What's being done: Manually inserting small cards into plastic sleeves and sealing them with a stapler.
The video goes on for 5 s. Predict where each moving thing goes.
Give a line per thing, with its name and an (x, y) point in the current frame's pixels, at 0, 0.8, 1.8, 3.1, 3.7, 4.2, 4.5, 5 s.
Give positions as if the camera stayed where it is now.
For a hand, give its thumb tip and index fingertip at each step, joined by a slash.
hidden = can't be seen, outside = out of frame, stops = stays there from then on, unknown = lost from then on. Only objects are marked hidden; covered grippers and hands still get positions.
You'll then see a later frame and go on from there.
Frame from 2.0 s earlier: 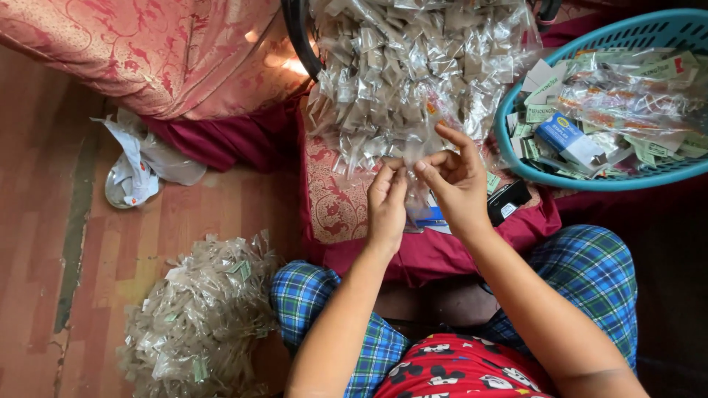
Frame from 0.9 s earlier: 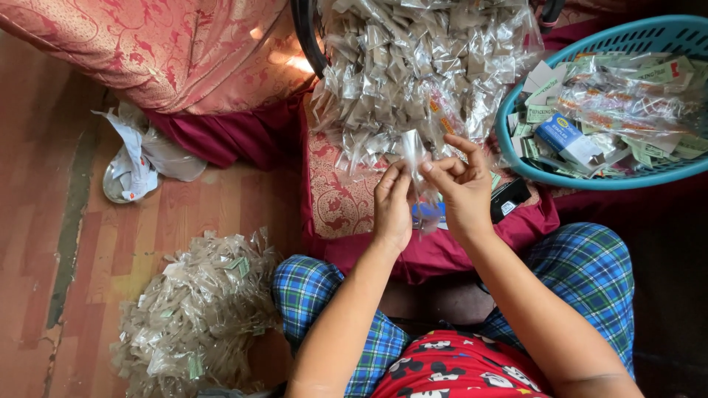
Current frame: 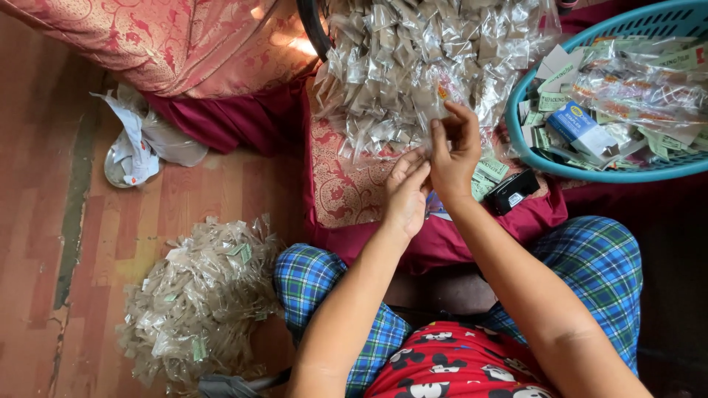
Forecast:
bunch of clear plastic sachets: (429, 166) (416, 168) (414, 169) (421, 178) (401, 175) (436, 185) (439, 185) (417, 181)
left hand: (429, 163)/(424, 148) (405, 151)/(405, 157) (400, 147)/(357, 123) (427, 159)/(430, 164) (404, 151)/(408, 152) (444, 175)/(445, 177) (449, 175)/(451, 174) (410, 156)/(414, 157)
right hand: (436, 121)/(447, 103) (432, 155)/(460, 130) (428, 155)/(438, 152) (439, 130)/(439, 128) (504, 138)/(501, 139) (415, 147)/(423, 143) (422, 135)/(424, 129) (412, 159)/(423, 130)

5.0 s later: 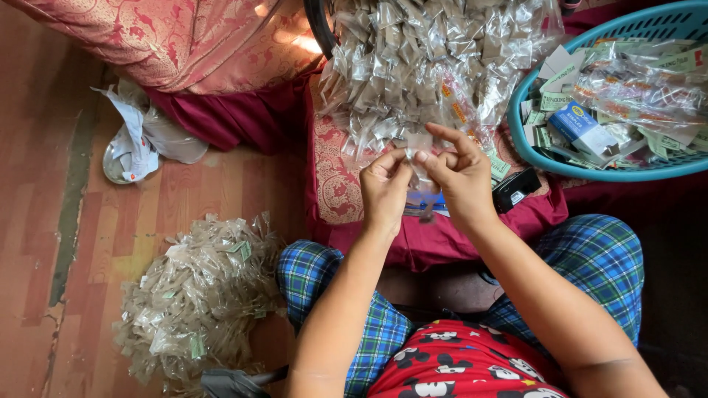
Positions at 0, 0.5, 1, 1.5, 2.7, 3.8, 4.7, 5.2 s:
bunch of clear plastic sachets: (424, 178) (428, 178) (381, 157) (412, 173) (430, 188) (644, 175) (491, 192) (498, 199)
small green and white card: hidden hidden hidden hidden hidden hidden (450, 135) (438, 167)
left hand: (417, 152)/(421, 154) (420, 150)/(431, 155) (378, 136)/(386, 136) (415, 157)/(417, 155) (426, 149)/(433, 151) (484, 169)/(492, 169) (441, 151)/(431, 144) (425, 171)/(421, 174)
right hand: (419, 155)/(430, 128) (428, 138)/(428, 136) (421, 153)/(423, 145) (428, 144)/(430, 141) (420, 144)/(422, 139) outside (498, 140)/(497, 139) (508, 148)/(506, 150)

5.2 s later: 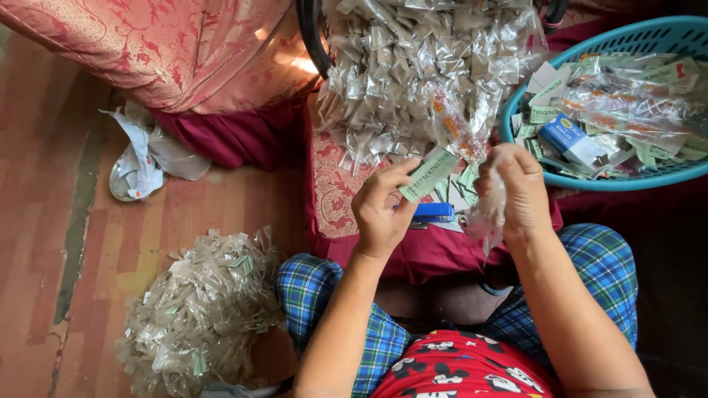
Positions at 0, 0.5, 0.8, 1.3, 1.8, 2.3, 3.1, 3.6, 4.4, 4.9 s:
bunch of clear plastic sachets: (490, 205) (463, 203) (441, 212) (439, 216) (422, 196) (363, 166) (413, 181) (396, 190) (423, 190) (423, 190)
small green and white card: (429, 174) (413, 182) (406, 178) (409, 180) (413, 160) (349, 143) (402, 159) (381, 150) (455, 181) (455, 181)
blue stapler: (431, 213) (431, 213) (431, 213) (431, 213) (431, 213) (414, 196) (423, 125) (427, 146) (440, 214) (440, 214)
left hand: (417, 178)/(413, 181) (404, 180)/(393, 136) (403, 168)/(410, 152) (404, 168)/(403, 140) (421, 173)/(422, 175) (350, 159)/(344, 174) (406, 172)/(393, 191) (376, 161)/(375, 173) (422, 185)/(418, 172) (406, 171)/(405, 165)
right hand: (497, 155)/(496, 157) (457, 161)/(459, 156) (425, 185)/(447, 139) (422, 181)/(426, 178) (423, 164)/(423, 164) (417, 205)/(422, 191) (421, 88)/(411, 123) (405, 148)/(415, 149) (460, 77)/(465, 66) outside

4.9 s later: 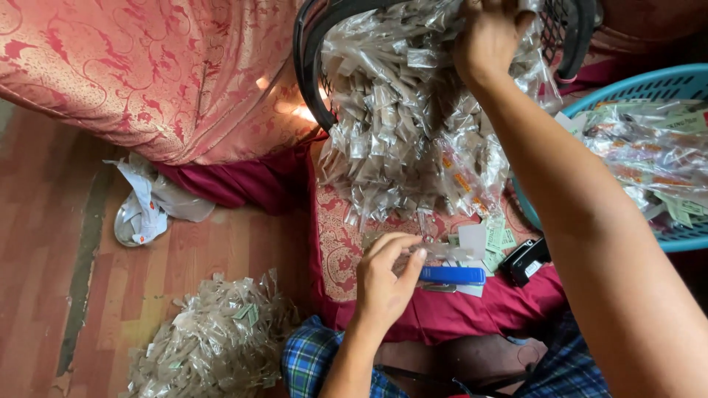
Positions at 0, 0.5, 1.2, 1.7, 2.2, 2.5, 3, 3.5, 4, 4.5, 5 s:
bunch of clear plastic sachets: hidden hidden hidden (479, 198) (472, 187) (414, 225) (440, 256) (461, 255) (421, 249) (423, 252) (426, 259)
left hand: (420, 251)/(418, 240) (433, 249)/(431, 241) (442, 261)/(443, 255) (439, 262)/(440, 254) (436, 258)/(434, 242) (425, 246)/(438, 235) (431, 253)/(453, 267) (447, 267)/(467, 283) (443, 263)/(429, 234) (450, 264)/(444, 270) (461, 274)/(448, 278)
right hand: (475, 42)/(461, 15) (447, 26)/(440, 25) (486, 201)/(476, 198) (485, 191)/(505, 181) (490, 196)/(498, 209) (419, 257)/(430, 261) (475, 214)/(476, 221) (483, 205)/(487, 214) (438, 256)/(458, 192) (435, 247)/(496, 178) (435, 246)/(497, 174)

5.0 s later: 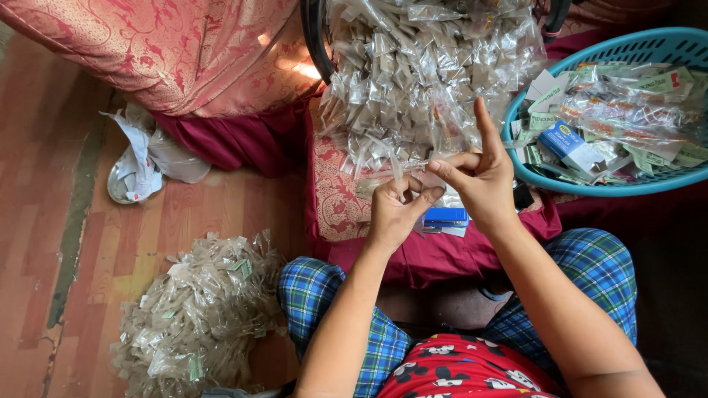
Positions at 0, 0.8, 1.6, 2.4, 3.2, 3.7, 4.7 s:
bunch of clear plastic sachets: (418, 177) (422, 186) (414, 174) (426, 197) (421, 191) (438, 195) (419, 192)
left hand: (447, 190)/(437, 196) (442, 181)/(443, 189) (414, 172)/(417, 178) (426, 175)/(430, 185) (425, 177)/(421, 185) (445, 191)/(445, 196) (425, 175)/(428, 181)
right hand: (426, 163)/(483, 97) (426, 168)/(465, 105) (459, 184)/(458, 169) (423, 164)/(422, 160) (448, 125)/(458, 124) (445, 134)/(445, 132) (417, 158)/(417, 163)

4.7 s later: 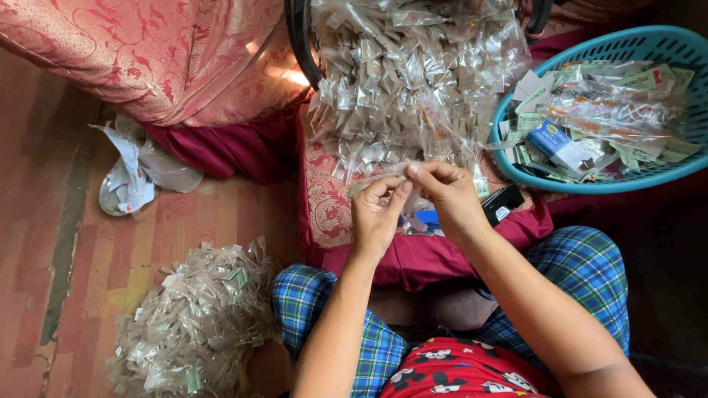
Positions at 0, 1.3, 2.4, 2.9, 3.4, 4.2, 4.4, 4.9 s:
bunch of clear plastic sachets: (367, 182) (367, 182) (367, 182) (388, 191) (399, 189) (396, 201) (401, 201) (405, 206)
small green and white card: (449, 187) (449, 187) (449, 187) (449, 187) (407, 152) (389, 154) (393, 153) (407, 160)
bunch of clear plastic sachets: (409, 197) (417, 195) (413, 199) (543, 173) (478, 213) (409, 216) (410, 210) (408, 209)
left hand: (414, 180)/(417, 186) (423, 185)/(420, 193) (412, 181)/(418, 186) (430, 199)/(427, 180) (403, 174)/(401, 171) (385, 165)/(387, 166) (389, 168)/(392, 166) (403, 178)/(401, 181)
right hand: (406, 163)/(406, 167) (422, 146)/(418, 142) (412, 175)/(409, 165) (587, 131)/(574, 140) (472, 166)/(476, 172) (401, 165)/(415, 140) (396, 163)/(438, 119) (406, 169)/(407, 161)

